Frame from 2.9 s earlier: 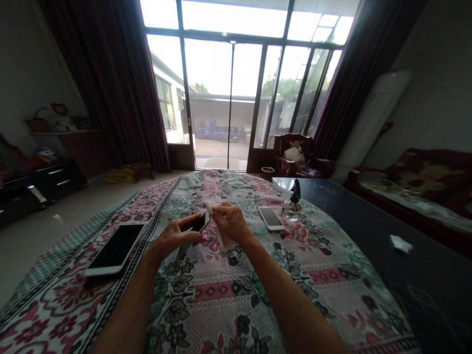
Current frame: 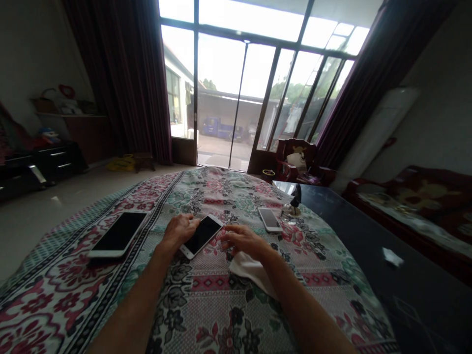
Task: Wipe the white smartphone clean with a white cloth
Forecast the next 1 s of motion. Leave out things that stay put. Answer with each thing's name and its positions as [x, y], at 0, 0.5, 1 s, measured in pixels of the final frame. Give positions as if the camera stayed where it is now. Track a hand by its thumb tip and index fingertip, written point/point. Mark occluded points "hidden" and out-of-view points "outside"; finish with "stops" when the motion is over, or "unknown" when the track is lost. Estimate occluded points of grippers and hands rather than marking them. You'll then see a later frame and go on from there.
white smartphone with black screen: [201, 236] [202, 235] [213, 230]
left hand: [200, 221]/[198, 227] [198, 235]/[198, 237] [206, 236]/[207, 231]
right hand: [222, 236]/[219, 235] [212, 244]/[209, 232] [220, 252]/[218, 224]

